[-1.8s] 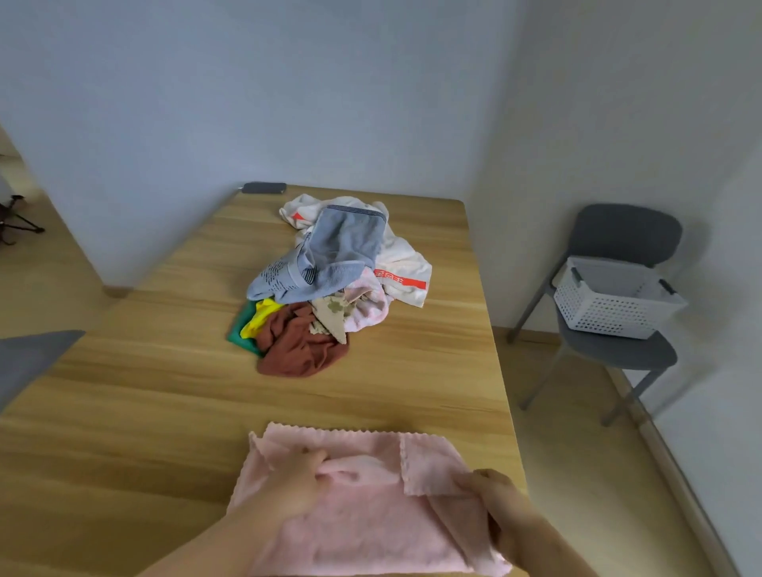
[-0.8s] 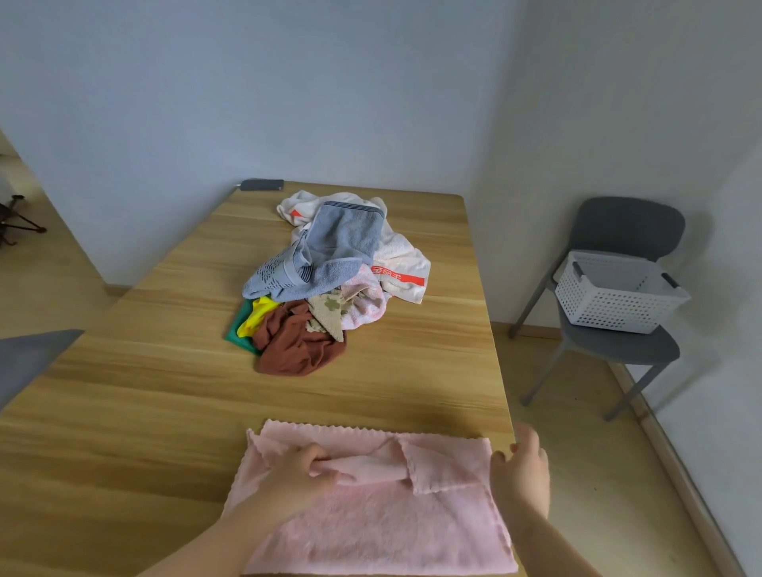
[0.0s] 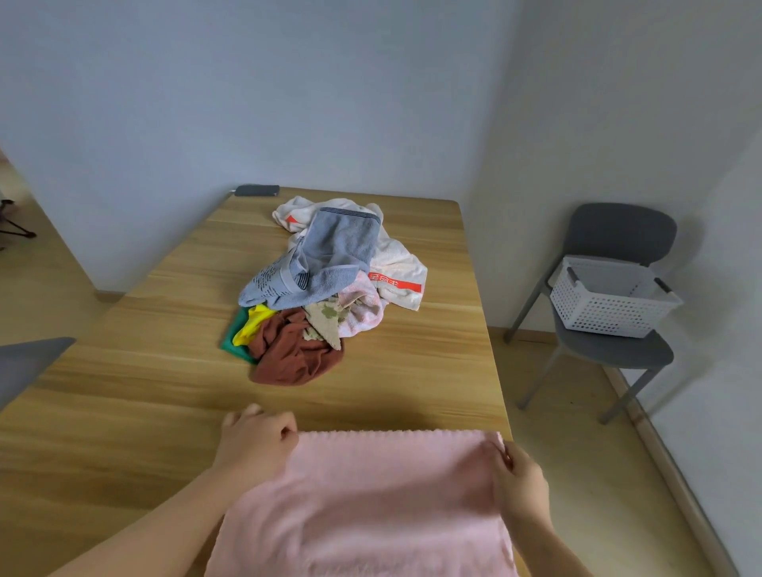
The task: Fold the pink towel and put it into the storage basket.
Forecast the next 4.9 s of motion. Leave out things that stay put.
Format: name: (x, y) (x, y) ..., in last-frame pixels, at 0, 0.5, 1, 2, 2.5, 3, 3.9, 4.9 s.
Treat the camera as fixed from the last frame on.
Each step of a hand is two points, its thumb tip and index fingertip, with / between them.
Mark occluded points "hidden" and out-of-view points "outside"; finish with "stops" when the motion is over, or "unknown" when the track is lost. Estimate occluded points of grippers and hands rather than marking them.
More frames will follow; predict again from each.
pink scallop-edged towel: (371, 506) (372, 511) (359, 485) (361, 490) (359, 490) (358, 486) (365, 484) (295, 479)
left hand: (291, 422)/(300, 432) (266, 484)/(231, 458) (248, 472)/(224, 431) (315, 479)/(323, 444) (322, 501)/(323, 448) (321, 482)/(321, 439) (361, 504)/(372, 464) (241, 454)/(250, 433)
right hand: (491, 440)/(491, 466) (474, 508)/(488, 506) (456, 486)/(469, 473) (465, 467)/(456, 449) (465, 456)/(462, 448) (472, 431)/(473, 421) (471, 452)/(469, 461) (345, 480)/(369, 461)

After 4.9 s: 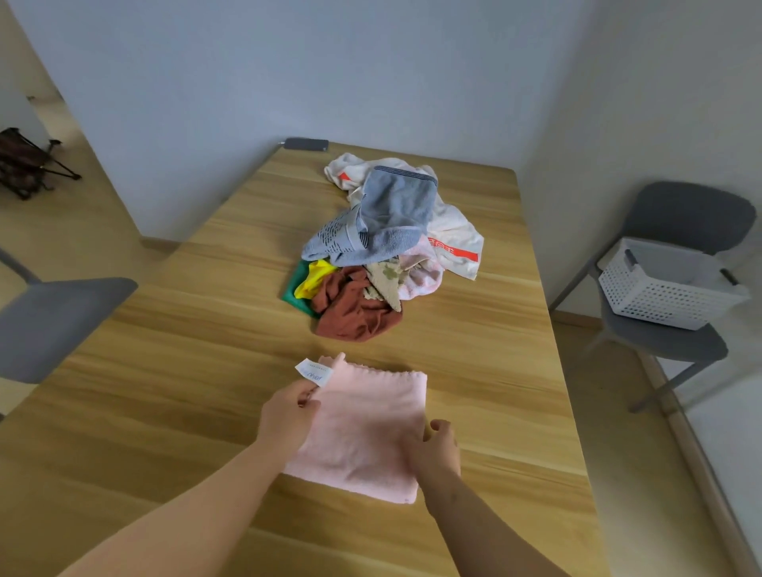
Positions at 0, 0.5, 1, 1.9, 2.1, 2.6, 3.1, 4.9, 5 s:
pink scallop-edged towel: (361, 428) (377, 444) (457, 453) (464, 417) (535, 414) outside outside (678, 288) (675, 291)
left hand: (311, 399)/(317, 382) (360, 421)/(333, 423) (415, 429)/(416, 418) (451, 373)/(433, 347) (515, 391)/(540, 387) outside outside (666, 293)/(660, 292) (661, 298)/(655, 298)
right hand: (411, 434)/(429, 419) (414, 440)/(418, 441) (505, 455)/(508, 454) (469, 421)/(487, 395) (548, 424)/(557, 388) outside outside (684, 288)/(676, 292) (682, 288)/(674, 293)

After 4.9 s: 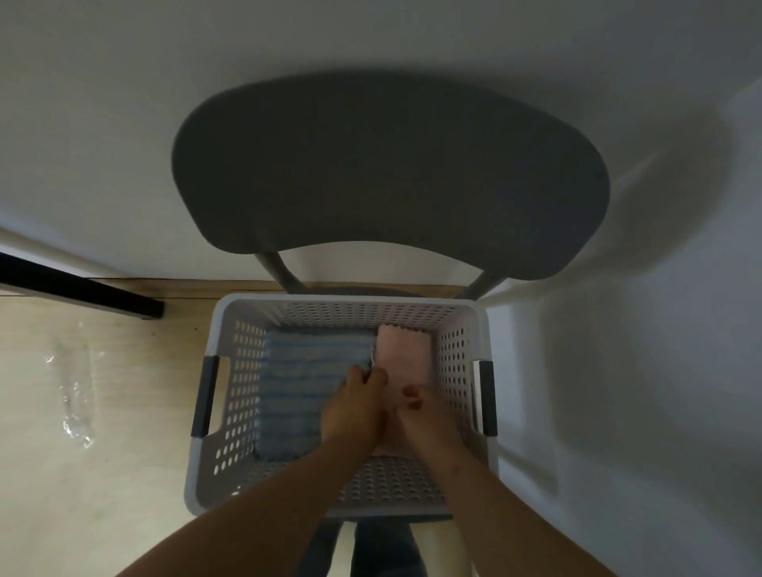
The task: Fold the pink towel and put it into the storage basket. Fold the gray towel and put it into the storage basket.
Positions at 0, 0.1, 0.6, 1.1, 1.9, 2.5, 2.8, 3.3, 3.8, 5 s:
left hand: (373, 397)/(379, 374) (367, 404)/(375, 380) (346, 403)/(353, 406) outside unknown
right hand: (398, 401)/(402, 385) (396, 402)/(398, 388) (390, 421)/(382, 416) outside unknown

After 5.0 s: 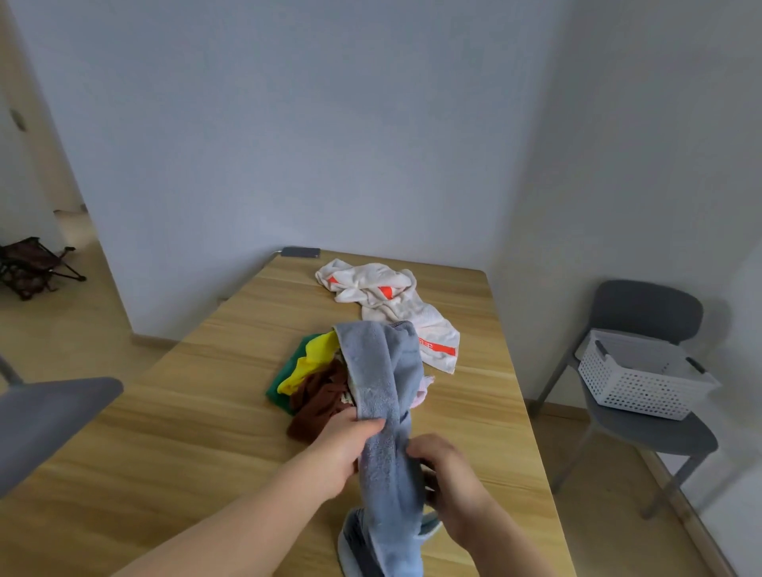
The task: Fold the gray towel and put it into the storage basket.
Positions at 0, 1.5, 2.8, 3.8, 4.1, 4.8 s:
gray towel with striped ends: (388, 446) (404, 467) (383, 424) (401, 532) (396, 520) (370, 555)
left hand: (384, 419)/(388, 417) (388, 411)/(401, 388) (338, 425)/(341, 418) (314, 507)/(304, 509) (351, 480)/(352, 428) (214, 514)/(181, 525)
right hand: (403, 456)/(404, 459) (426, 450)/(414, 437) (459, 440)/(443, 436) outside/(452, 557) (387, 567)/(383, 512) (395, 546)/(403, 509)

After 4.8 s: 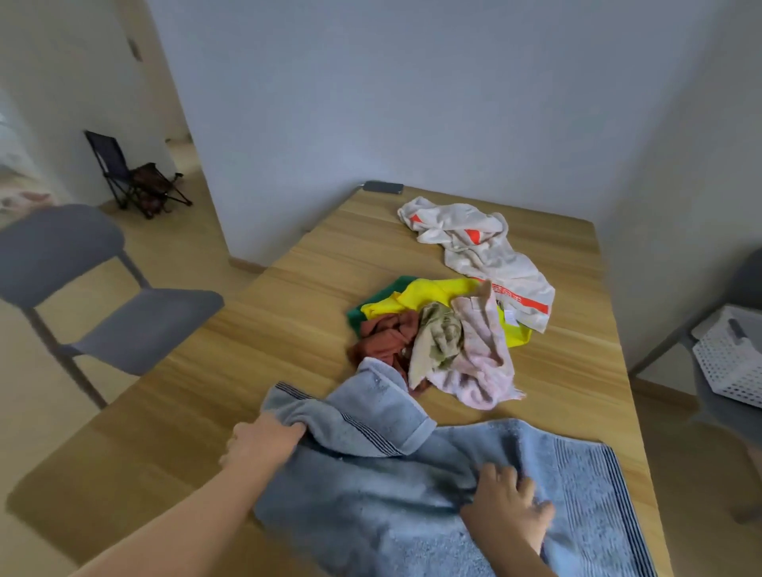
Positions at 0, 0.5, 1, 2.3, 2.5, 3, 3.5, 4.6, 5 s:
gray towel with striped ends: (435, 488) (431, 480) (423, 478) (408, 492) (403, 504) (391, 502) (356, 483) (348, 479) (356, 484)
left hand: (300, 424)/(272, 426) (348, 454)/(367, 403) (319, 372)/(307, 365) (383, 470)/(376, 417) (384, 481)/(378, 450) (287, 467)/(300, 455) (194, 447)/(206, 423) (180, 396)/(173, 397) (231, 383)/(235, 378)
right hand: (468, 491)/(478, 459) (452, 509)/(453, 492) (457, 501)/(457, 486) (507, 527)/(500, 494) (481, 537)/(477, 497) (417, 563)/(417, 513) (319, 527)/(335, 488) (291, 494)/(318, 448) (311, 474)/(331, 446)

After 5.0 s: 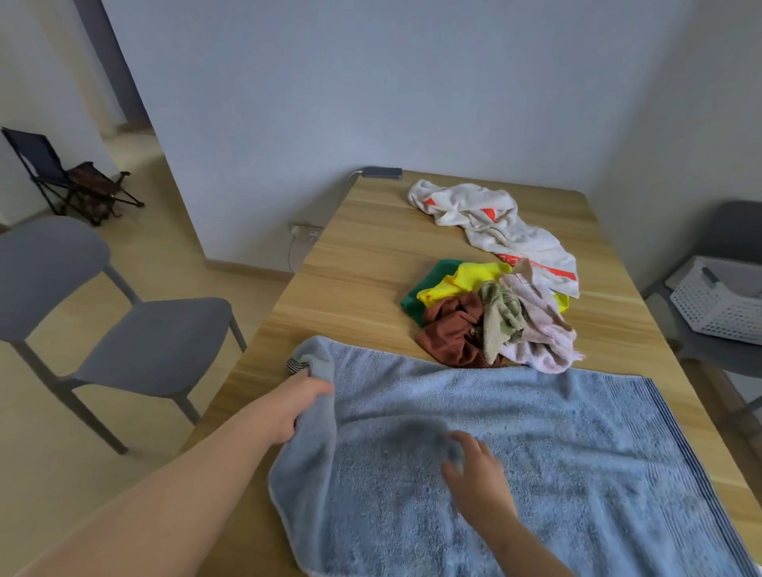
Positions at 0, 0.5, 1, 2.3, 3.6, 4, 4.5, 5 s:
gray towel with striped ends: (488, 458) (573, 481) (573, 476) (571, 480) (667, 489) (631, 481) (603, 480) (593, 492)
left hand: (339, 385)/(329, 380) (606, 417)/(572, 376) (558, 463)/(564, 458) (600, 415)/(586, 411) (753, 436)/(737, 389) (748, 509)/(724, 465) (662, 539)/(674, 490) (641, 509)/(629, 457)
right hand: (442, 457)/(445, 429) (605, 460)/(596, 444) (615, 535)/(604, 478) (654, 551)/(640, 496) outside outside outside/(759, 576) (708, 552)/(697, 537)

